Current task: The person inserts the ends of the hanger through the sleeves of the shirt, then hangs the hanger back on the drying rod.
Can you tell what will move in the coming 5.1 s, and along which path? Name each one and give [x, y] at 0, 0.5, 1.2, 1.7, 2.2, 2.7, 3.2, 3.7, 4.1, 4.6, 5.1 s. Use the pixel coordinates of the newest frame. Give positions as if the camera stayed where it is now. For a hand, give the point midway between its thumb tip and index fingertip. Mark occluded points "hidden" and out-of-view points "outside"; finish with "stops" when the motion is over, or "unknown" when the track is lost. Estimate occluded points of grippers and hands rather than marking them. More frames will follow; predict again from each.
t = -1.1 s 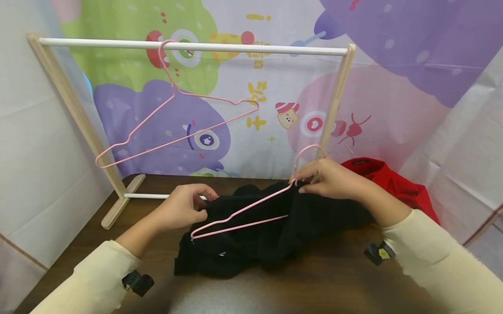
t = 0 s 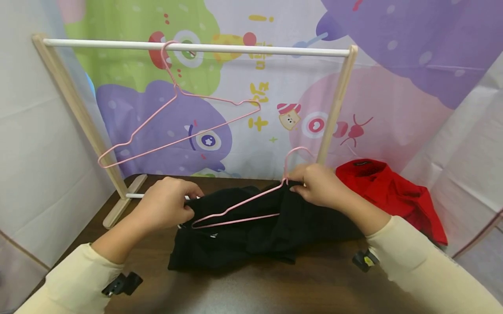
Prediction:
black button-up shirt: [266, 233] [262, 231] [262, 228] [263, 225] [263, 222] [262, 220] stops
pink wire hanger: [281, 186] [274, 190] [282, 180] [284, 172] [282, 169] [279, 170] [280, 170] [271, 172] [262, 165] [261, 166] [259, 163]
left hand: [196, 200] [214, 203] [221, 182] [228, 182] [234, 184] [234, 180] [230, 176] [238, 178] [230, 172] [227, 179] [217, 186]
right hand: [283, 185] [276, 187] [284, 179] [285, 171] [283, 169] [283, 173] [292, 181] [285, 181] [294, 179] [295, 178] [295, 173]

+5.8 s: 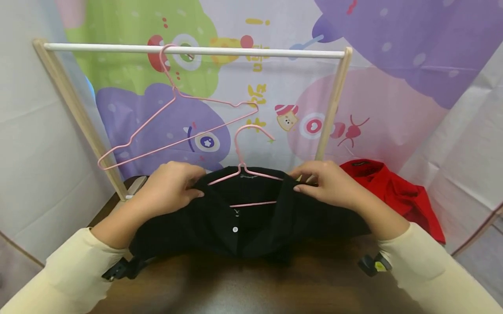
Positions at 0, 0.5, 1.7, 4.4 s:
black button-up shirt: [245, 221] [226, 227] [171, 240] [115, 200]
pink wire hanger: [242, 169] [209, 173] [141, 184] [85, 118]
left hand: [199, 190] [168, 197] [105, 220] [52, 153]
right hand: [288, 183] [289, 187] [301, 190] [310, 187]

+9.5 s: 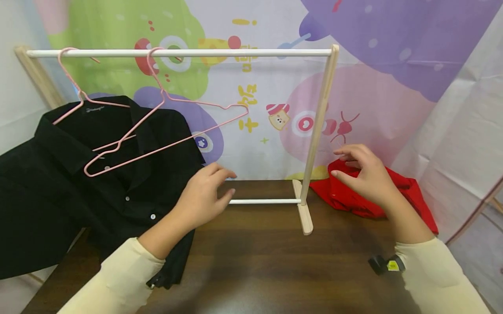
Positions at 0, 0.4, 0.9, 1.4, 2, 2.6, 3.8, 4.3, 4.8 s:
red button-up shirt: [364, 201] [364, 201] [364, 201] [364, 201] [366, 186] [366, 192] [364, 216] [362, 221] [359, 236]
left hand: [233, 183] [270, 198] [301, 210] [320, 205] [327, 198] [330, 203] [339, 239] [341, 248] [333, 267]
right hand: [327, 164] [342, 177] [363, 186] [375, 189] [366, 182] [357, 207] [364, 238] [365, 245] [358, 259]

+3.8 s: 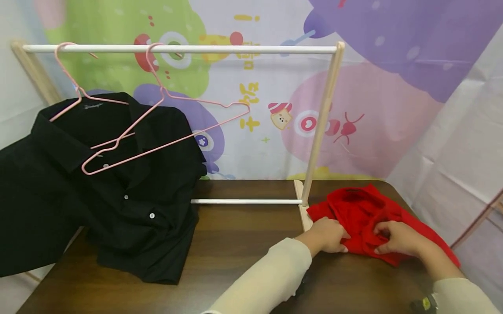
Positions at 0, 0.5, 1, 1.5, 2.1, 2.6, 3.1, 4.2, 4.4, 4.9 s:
red button-up shirt: [369, 222] [368, 228] [364, 244] [348, 253] [311, 260] [293, 260] [271, 254] [252, 238] [252, 238] [251, 244]
left hand: [341, 241] [343, 251] [334, 270] [316, 281] [284, 287] [262, 286] [241, 282] [223, 254] [219, 241] [204, 211]
right hand: [367, 241] [367, 249] [360, 263] [345, 274] [317, 279] [299, 280] [278, 274] [261, 249] [262, 238] [246, 220]

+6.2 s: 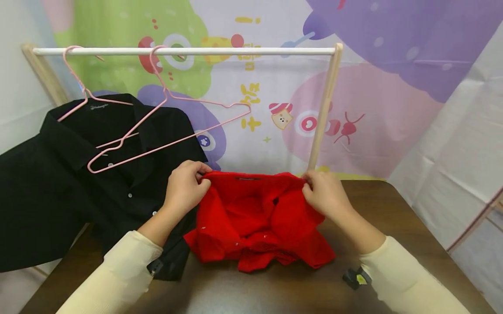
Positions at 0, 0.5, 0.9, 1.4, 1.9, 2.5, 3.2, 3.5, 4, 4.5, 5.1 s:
red button-up shirt: [258, 221] [266, 197] [270, 204] [271, 218] stops
left hand: [208, 174] [212, 122] [226, 135] [240, 172] [241, 177] [238, 180] [232, 181] [228, 182] [213, 176] [187, 157] [146, 124]
right hand: [300, 182] [322, 141] [321, 150] [314, 175] [307, 179] [315, 181] [309, 171] [308, 173] [310, 174] stops

